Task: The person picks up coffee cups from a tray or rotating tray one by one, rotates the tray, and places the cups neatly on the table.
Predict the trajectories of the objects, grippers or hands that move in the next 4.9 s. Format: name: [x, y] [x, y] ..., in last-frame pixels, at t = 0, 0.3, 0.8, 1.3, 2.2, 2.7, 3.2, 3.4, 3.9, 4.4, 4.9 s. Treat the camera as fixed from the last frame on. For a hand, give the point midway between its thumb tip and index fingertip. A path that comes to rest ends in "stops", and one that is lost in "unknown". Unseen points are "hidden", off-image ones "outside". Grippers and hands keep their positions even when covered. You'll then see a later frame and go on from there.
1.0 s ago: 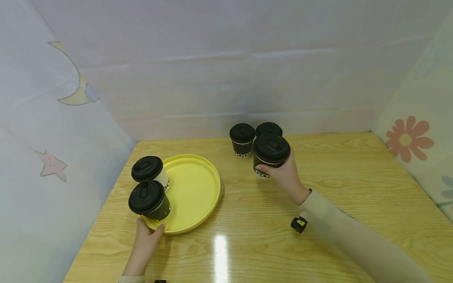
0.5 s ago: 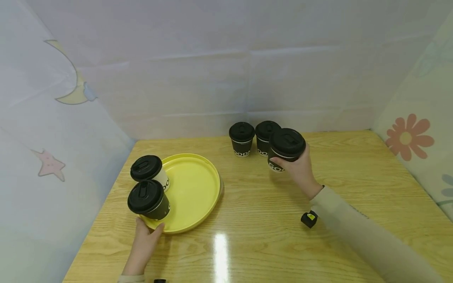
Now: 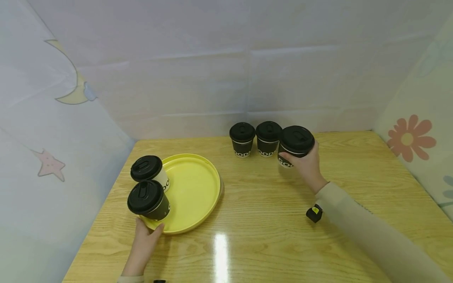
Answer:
right hand: [300, 143] [302, 141] [307, 138] [307, 135] [306, 135] [305, 138] stops

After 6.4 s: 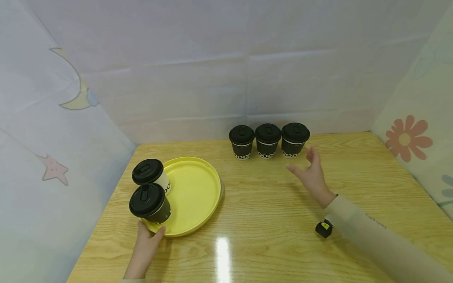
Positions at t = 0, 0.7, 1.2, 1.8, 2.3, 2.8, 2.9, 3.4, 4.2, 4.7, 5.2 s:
black coffee cup with lid: [150, 204] [150, 204] [150, 204] [150, 204] [150, 204] [150, 204] [150, 204] [152, 205] [153, 205] [156, 207] [162, 209]
white coffee cup with black lid: [151, 175] [151, 175] [151, 175] [151, 175] [151, 175] [151, 175] [151, 175] [149, 177] [149, 177] [146, 182] [144, 187]
right hand: [306, 155] [294, 159] [274, 162] [259, 162] [245, 163] [241, 162] [240, 162] [234, 164] [219, 169] [216, 174] [212, 178]

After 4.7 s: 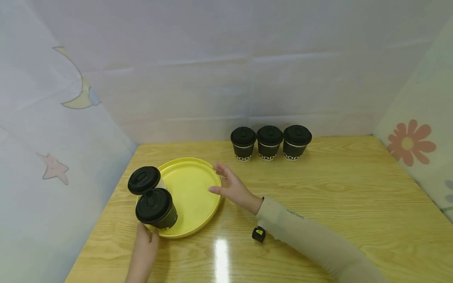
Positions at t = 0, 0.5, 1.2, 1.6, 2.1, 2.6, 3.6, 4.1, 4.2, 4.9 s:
black coffee cup with lid: [156, 208] [162, 210] [167, 210] [174, 209] [177, 208] [182, 206] [192, 200] stops
white coffee cup with black lid: [147, 182] [144, 188] [144, 192] [146, 198] [147, 200] [148, 203] [158, 209] stops
left hand: [153, 225] [143, 224] [151, 221] [145, 222] [156, 222] [154, 220] [157, 225] stops
right hand: [217, 175] [213, 180] [207, 187] [205, 191] [202, 195] [202, 198] [196, 200] stops

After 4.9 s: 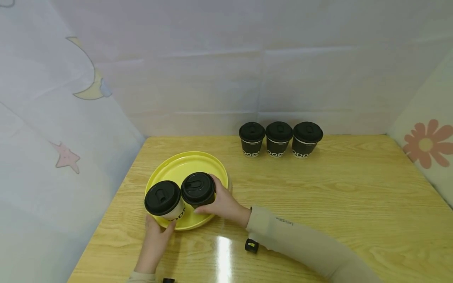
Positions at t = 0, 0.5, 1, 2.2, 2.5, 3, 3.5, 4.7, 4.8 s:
black coffee cup with lid: [199, 191] [203, 189] [219, 179] [254, 172] [255, 173] [256, 170] [255, 169] [253, 165] [253, 164]
right hand: [204, 192] [207, 189] [224, 178] [261, 167] [262, 167] [262, 166] [261, 166] [261, 161] [262, 160]

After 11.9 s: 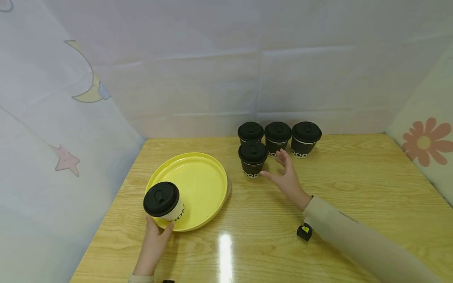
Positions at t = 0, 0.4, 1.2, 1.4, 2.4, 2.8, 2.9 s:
right hand: [277, 160] [271, 165] [255, 170] [251, 170] [231, 173] [227, 175] [226, 176]

